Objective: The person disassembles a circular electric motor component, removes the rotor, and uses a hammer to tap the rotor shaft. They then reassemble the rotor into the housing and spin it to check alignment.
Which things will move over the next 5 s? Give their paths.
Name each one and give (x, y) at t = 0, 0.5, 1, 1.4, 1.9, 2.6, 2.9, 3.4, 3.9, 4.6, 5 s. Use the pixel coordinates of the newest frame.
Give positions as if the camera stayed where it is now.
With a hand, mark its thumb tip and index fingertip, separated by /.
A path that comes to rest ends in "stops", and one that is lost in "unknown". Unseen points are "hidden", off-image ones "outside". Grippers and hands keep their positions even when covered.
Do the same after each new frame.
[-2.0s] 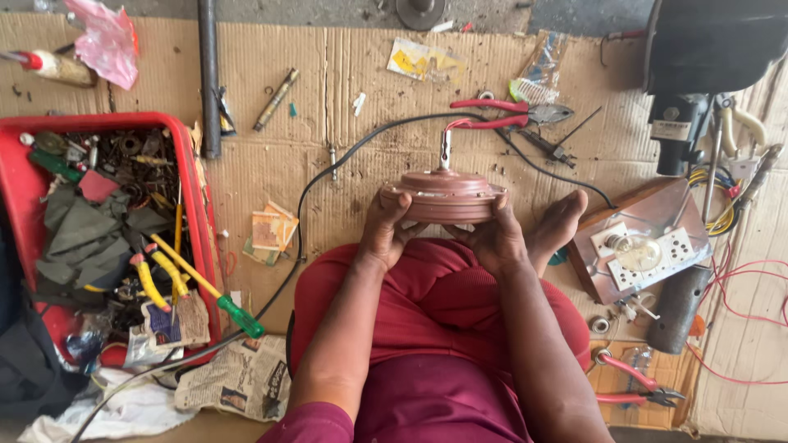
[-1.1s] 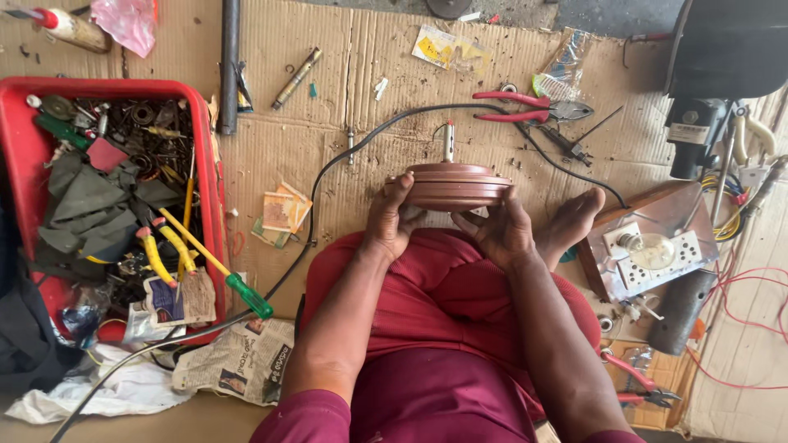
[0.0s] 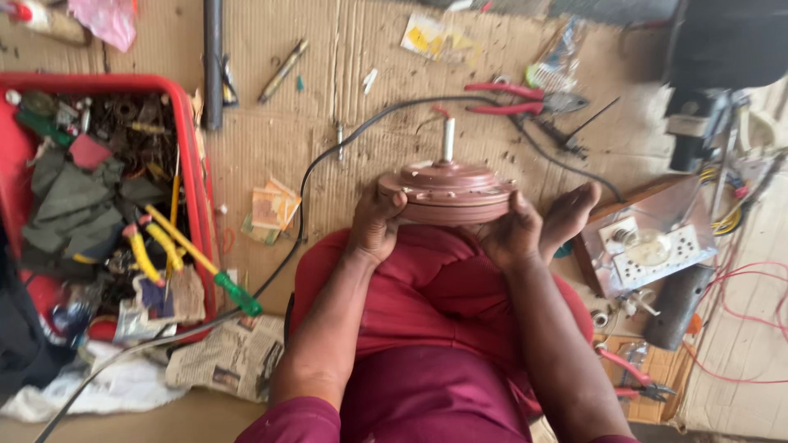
maroon motor top cover with label: (447, 181) (447, 180) (447, 176) (442, 183) (438, 179) (446, 165) (439, 165) (442, 153) (447, 171) (442, 166) (450, 168)
maroon motor bottom housing: (449, 213) (447, 205) (448, 200) (443, 210) (438, 214) (444, 191) (436, 194) (442, 178) (447, 199) (443, 193) (449, 194)
copper-wound rotor with shaft: (448, 143) (443, 142) (449, 141) (444, 149) (440, 139) (452, 131) (444, 130) (440, 115) (445, 133) (440, 126) (453, 132)
left hand: (395, 200)/(400, 177) (403, 190)/(394, 174) (393, 190)/(382, 175) (405, 194)/(403, 183) (390, 203)/(384, 169) (398, 172)/(401, 165) (389, 177)/(384, 174) (400, 156)/(389, 154) (402, 179)/(390, 179) (394, 177)/(382, 171) (401, 174)/(389, 169)
right hand: (519, 192)/(483, 173) (508, 185)/(489, 174) (524, 179)/(491, 179) (513, 186)/(485, 182) (517, 194)/(479, 175) (511, 185)/(481, 169) (508, 185)/(487, 171) (512, 155)/(473, 154) (515, 178)/(493, 168) (512, 166)/(478, 160) (516, 188)/(486, 169)

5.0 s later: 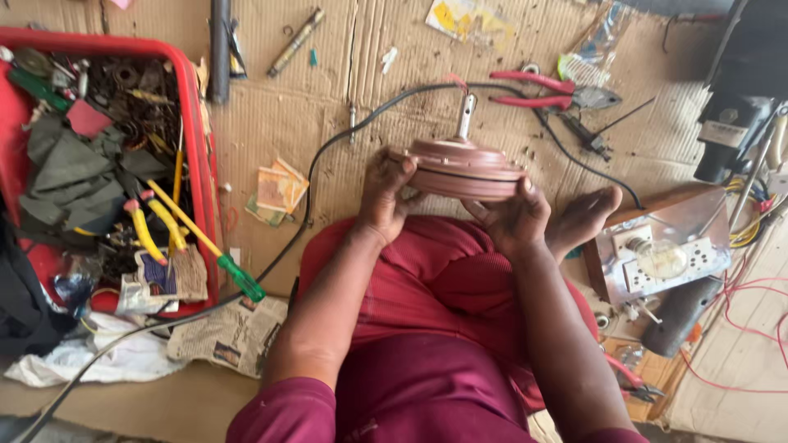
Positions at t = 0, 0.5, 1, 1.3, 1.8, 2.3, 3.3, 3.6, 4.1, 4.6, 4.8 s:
maroon motor top cover with label: (461, 159) (454, 161) (457, 139) (472, 143) (488, 142) (487, 139) (510, 157) (507, 143) (511, 152) (469, 148) (449, 153)
maroon motor bottom housing: (458, 186) (453, 191) (458, 168) (468, 173) (484, 167) (484, 165) (502, 183) (501, 169) (504, 177) (460, 185) (445, 182)
copper-wound rotor with shaft: (465, 121) (456, 122) (459, 99) (477, 101) (487, 97) (483, 95) (515, 117) (511, 103) (514, 113) (486, 93) (454, 109)
left hand: (410, 164)/(397, 157) (408, 172)/(403, 162) (409, 158)/(405, 152) (421, 146)/(407, 137) (441, 144)/(434, 136) (435, 132)/(430, 129) (462, 161)/(455, 150) (458, 142)/(452, 134) (467, 143)/(466, 136) (415, 156)/(400, 143) (404, 136)/(388, 126)
right hand: (528, 182)/(497, 160) (526, 170)/(493, 157) (540, 157)/(504, 143) (540, 167)/(517, 144) (565, 152)/(534, 134) (565, 142)/(530, 124) (582, 180)/(548, 153) (575, 162)/(547, 145) (577, 177)/(549, 153) (542, 166)/(508, 135) (525, 159)/(487, 131)

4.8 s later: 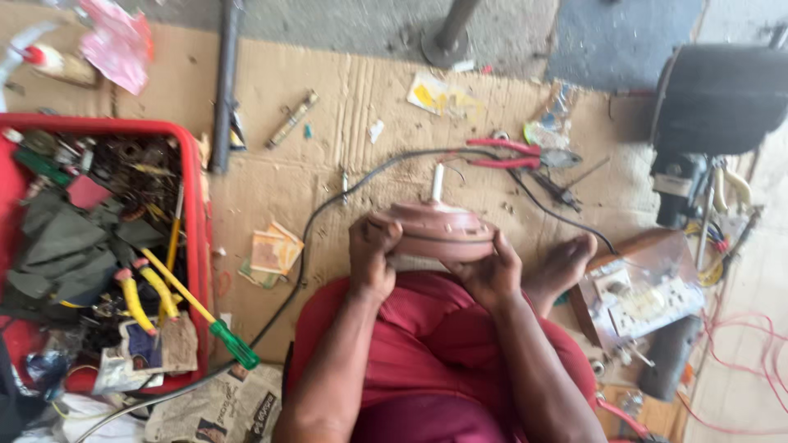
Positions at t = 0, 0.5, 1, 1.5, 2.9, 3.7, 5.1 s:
maroon motor top cover with label: (435, 221) (441, 214) (453, 210) (436, 207) (428, 198) (434, 199) (438, 199)
maroon motor bottom housing: (432, 247) (439, 250) (451, 235) (434, 234) (427, 222) (433, 229) (441, 253)
copper-wound rotor with shaft: (437, 185) (447, 175) (456, 178) (441, 173) (427, 166) (438, 166) (438, 235)
left hand: (394, 208)/(379, 199) (401, 227)/(387, 201) (394, 206)/(389, 200) (386, 220)/(373, 213) (376, 217)/(371, 222) (394, 211)/(385, 202) (399, 234)/(389, 199)
right hand: (501, 225)/(466, 202) (517, 220)/(476, 205) (511, 228)/(496, 205) (507, 229)/(471, 212) (494, 225)/(461, 217) (497, 222)/(472, 207) (529, 218)/(467, 213)

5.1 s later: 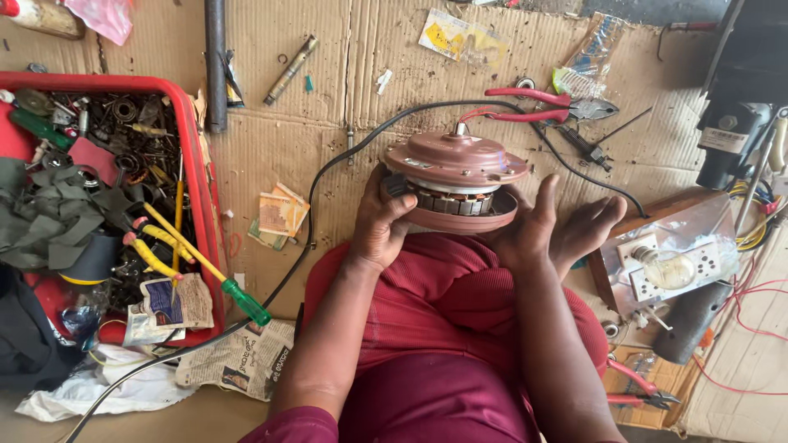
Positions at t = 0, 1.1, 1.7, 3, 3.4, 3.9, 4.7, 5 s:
maroon motor top cover with label: (454, 158) (461, 179) (715, 165) (636, 156) stops
maroon motor bottom housing: (457, 219) hidden (453, 187) (449, 179) (442, 219) stops
copper-wound rotor with shaft: (454, 198) (468, 186) (453, 187) (450, 178) (446, 209) (445, 213) (443, 212) (441, 205)
left hand: (408, 201)/(399, 159) (414, 198)/(411, 158) (413, 179)/(393, 151) (404, 207)/(400, 196) (409, 230)/(390, 217) (410, 239)/(393, 225) stops
right hand: (561, 178)/(489, 170) (524, 193)/(513, 176) (779, 219)/(762, 175) (497, 208)/(499, 197) (509, 240)/(508, 234) (468, 186)/(468, 173) (470, 189)/(470, 162) (457, 176)/(483, 170)

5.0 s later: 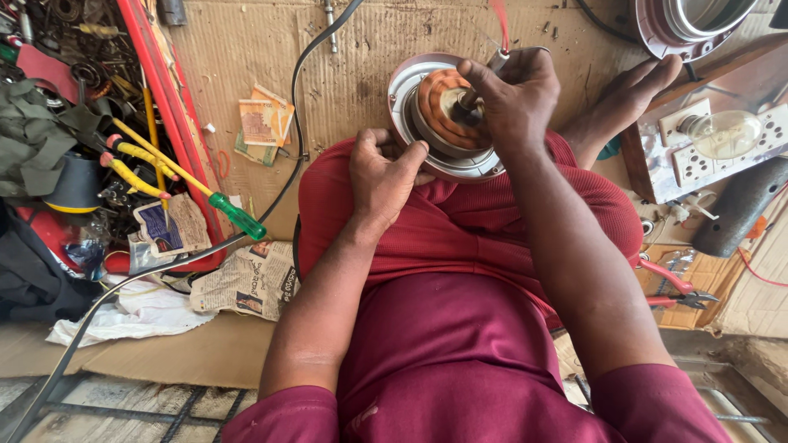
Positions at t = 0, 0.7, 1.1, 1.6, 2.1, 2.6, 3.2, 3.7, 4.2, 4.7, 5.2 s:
left hand: (422, 142)/(402, 133) (419, 142)/(397, 134) (418, 140)/(397, 132) (419, 139)/(399, 133) (415, 138)/(374, 105) (416, 121)/(391, 79) (416, 121)/(386, 83) (415, 120)/(385, 83) (419, 118)/(397, 75) (426, 148)/(388, 96) (428, 150)/(385, 96)
right hand: (473, 71)/(503, 64) (475, 75)/(480, 46) (473, 75)/(487, 46) (473, 65)/(485, 37) (562, 79)/(565, 68) (543, 75)/(495, 93) (548, 69)/(495, 95) (545, 69)/(488, 94) (544, 68)/(491, 92) (507, 73)/(506, 59) (497, 68)/(489, 62)

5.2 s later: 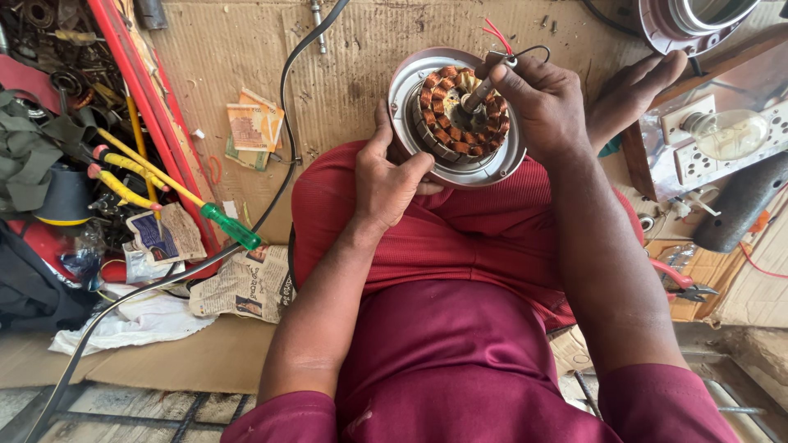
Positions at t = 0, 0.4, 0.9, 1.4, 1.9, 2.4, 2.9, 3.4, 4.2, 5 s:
maroon motor bottom housing: (457, 118) (457, 118) (456, 120) (456, 120) (457, 123) (457, 122) (459, 118) (463, 116) (469, 129) (440, 90)
copper-wound rotor with shaft: (463, 112) (465, 112) (463, 114) (463, 114) (463, 116) (464, 114) (466, 111) (469, 108) (474, 122) (441, 89)
left hand: (428, 155)/(383, 100) (427, 155)/(385, 99) (426, 156)/(384, 101) (426, 156)/(385, 101) (427, 157)/(385, 106) (424, 159)/(381, 97) (431, 146)/(413, 104) (432, 145)/(416, 100) (436, 154)/(424, 113) (384, 126)/(390, 121)
right hand: (497, 70)/(488, 64) (497, 72)/(487, 70) (497, 72)/(487, 68) (493, 80)/(490, 64) (478, 102)/(496, 75) (533, 65)/(522, 71) (535, 65)/(517, 70) (543, 65)/(518, 79) (530, 110)/(531, 115) (624, 178)/(603, 154)

